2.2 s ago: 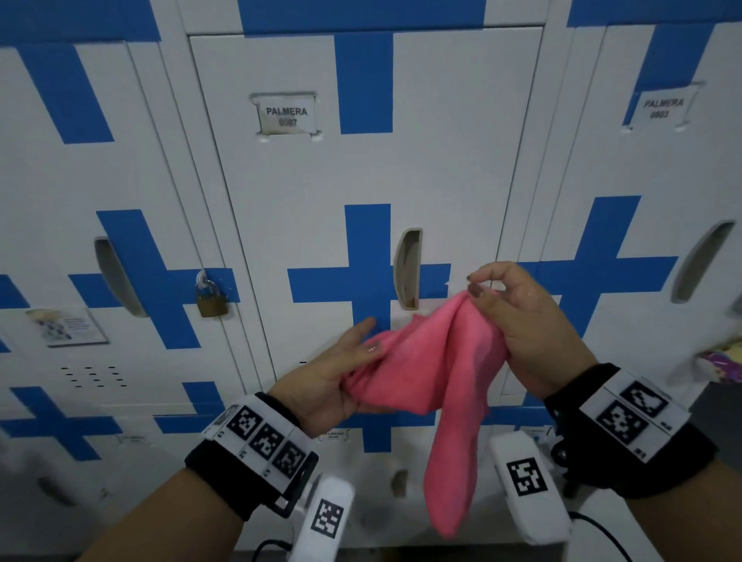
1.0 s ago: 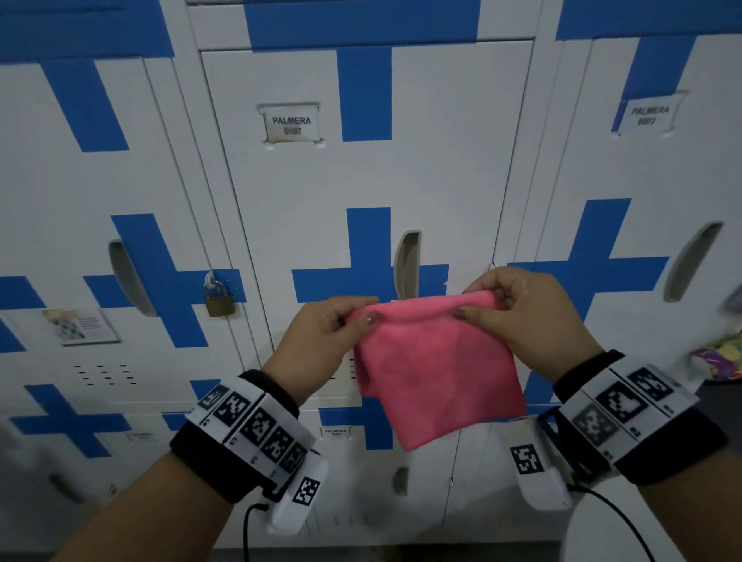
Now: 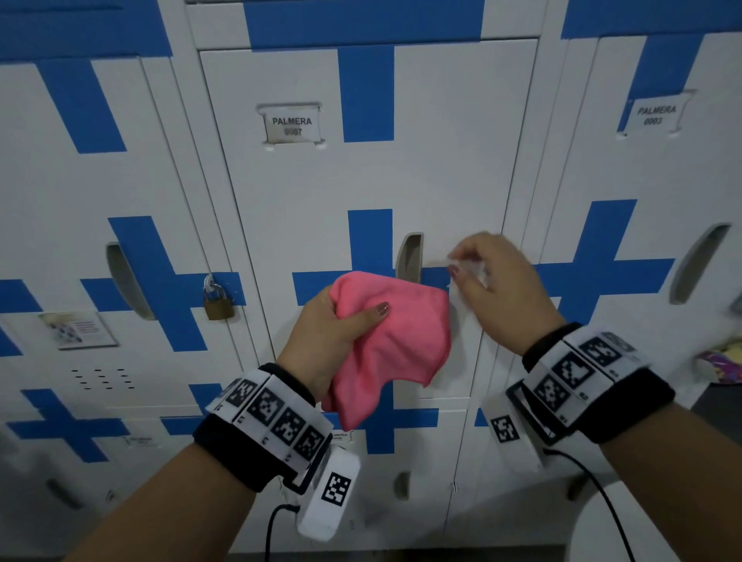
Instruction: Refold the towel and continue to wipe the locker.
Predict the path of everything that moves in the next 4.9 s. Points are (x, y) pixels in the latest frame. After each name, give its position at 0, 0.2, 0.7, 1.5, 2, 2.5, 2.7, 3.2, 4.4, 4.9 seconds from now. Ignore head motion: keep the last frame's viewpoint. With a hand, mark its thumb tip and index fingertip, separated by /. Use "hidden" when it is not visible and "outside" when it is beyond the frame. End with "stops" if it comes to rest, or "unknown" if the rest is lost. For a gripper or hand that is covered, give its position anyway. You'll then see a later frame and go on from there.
pink towel: (392, 336) (372, 334) (419, 263) (430, 267) (425, 285) (424, 290) (424, 270) (429, 302) (427, 326) (385, 257)
left hand: (385, 305)/(375, 286) (353, 288)/(355, 283) (422, 266)/(427, 240) (438, 277)/(418, 232) (432, 292)/(427, 269) (424, 292)/(429, 305) (433, 281)/(443, 266) (432, 323)/(415, 274) (409, 286)/(419, 269) (415, 286)/(422, 261)
right hand: (453, 266)/(449, 262) (466, 226)/(459, 189) (463, 240)/(473, 166) (459, 242)/(472, 165) (461, 245)/(472, 165) (464, 247)/(471, 167) (464, 247)/(472, 166) (456, 244)/(467, 171) stops

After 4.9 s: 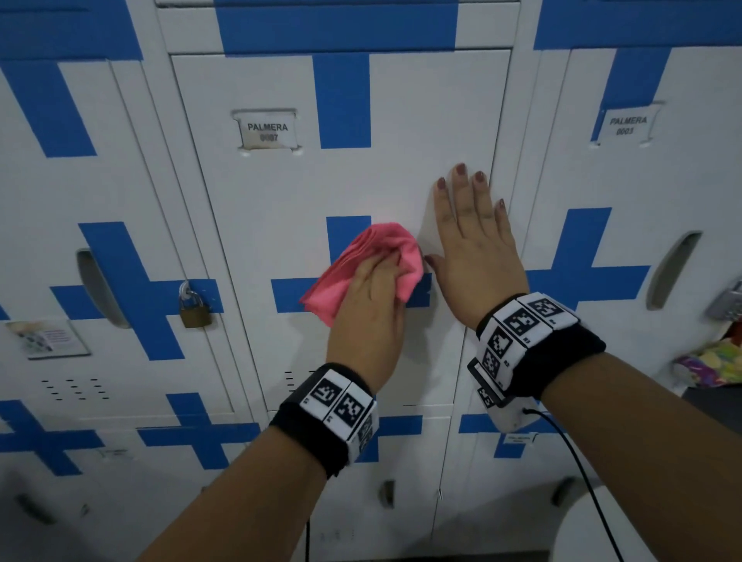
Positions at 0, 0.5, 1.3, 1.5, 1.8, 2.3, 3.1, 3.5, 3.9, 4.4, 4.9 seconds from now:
pink towel: (364, 264) (370, 268) (377, 301) (371, 307) (370, 306) (396, 317) (420, 329) (419, 334) (401, 351) (395, 367) (411, 314)
left hand: (394, 293)/(402, 268) (380, 323)/(396, 281) (382, 352)/(397, 314) (388, 340)/(398, 329) (386, 339)/(397, 331) (386, 302)/(388, 295) (409, 310)/(418, 298) (404, 303)/(404, 298) (384, 291)/(386, 301) (386, 289)/(398, 288) (343, 240)/(356, 188)
right hand: (432, 248)/(446, 179) (435, 249)/(446, 179) (433, 250)/(448, 180) (433, 251)/(447, 181) (432, 250)/(447, 180) (434, 251)/(447, 180) (432, 251)/(445, 179) (433, 253)/(447, 181) (432, 246)/(445, 180) (392, 329)/(392, 305) (422, 282)/(421, 271)

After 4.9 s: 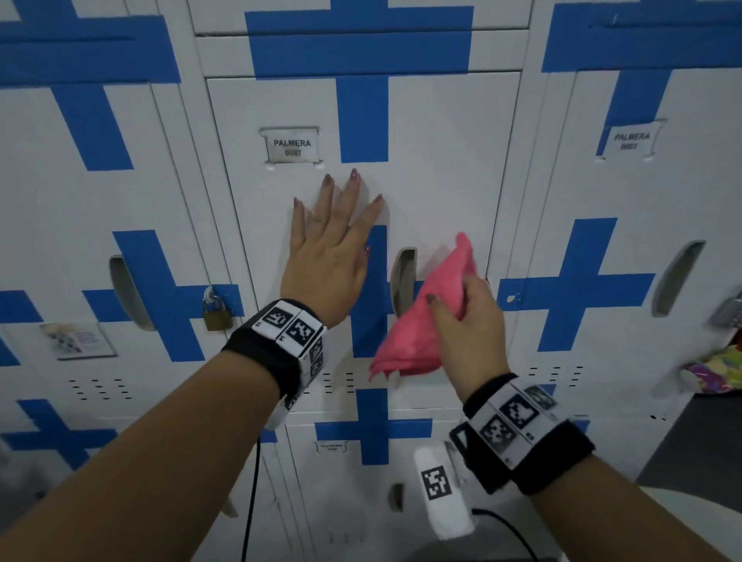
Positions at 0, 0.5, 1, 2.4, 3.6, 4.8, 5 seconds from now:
pink towel: (425, 319) (411, 293) (410, 305) (380, 342) (389, 329) (419, 272) (418, 280)
right hand: (435, 288)/(435, 278) (390, 306)/(403, 247) (400, 325)/(391, 276) (394, 318)/(400, 269) (360, 375)/(350, 336) (408, 314)/(395, 264) (414, 324)/(397, 270)

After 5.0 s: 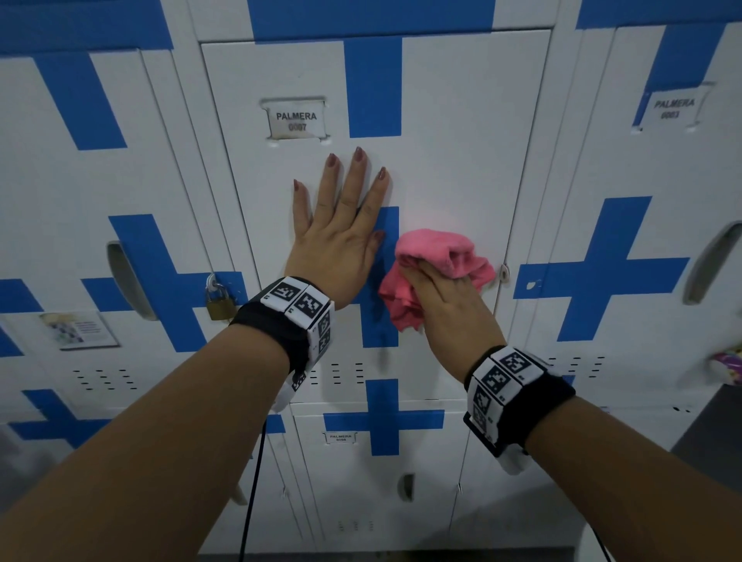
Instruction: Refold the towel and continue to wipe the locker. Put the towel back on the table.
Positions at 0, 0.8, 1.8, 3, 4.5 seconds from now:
pink towel: (431, 267) (431, 322) (455, 387) (605, 531) outside
left hand: (377, 228)/(376, 172) (361, 235)/(377, 173) (430, 303)/(421, 233) (556, 435)/(526, 415) outside
right hand: (427, 313)/(409, 256) (422, 331)/(402, 320) (446, 337)/(442, 314) (665, 451)/(655, 455) outside

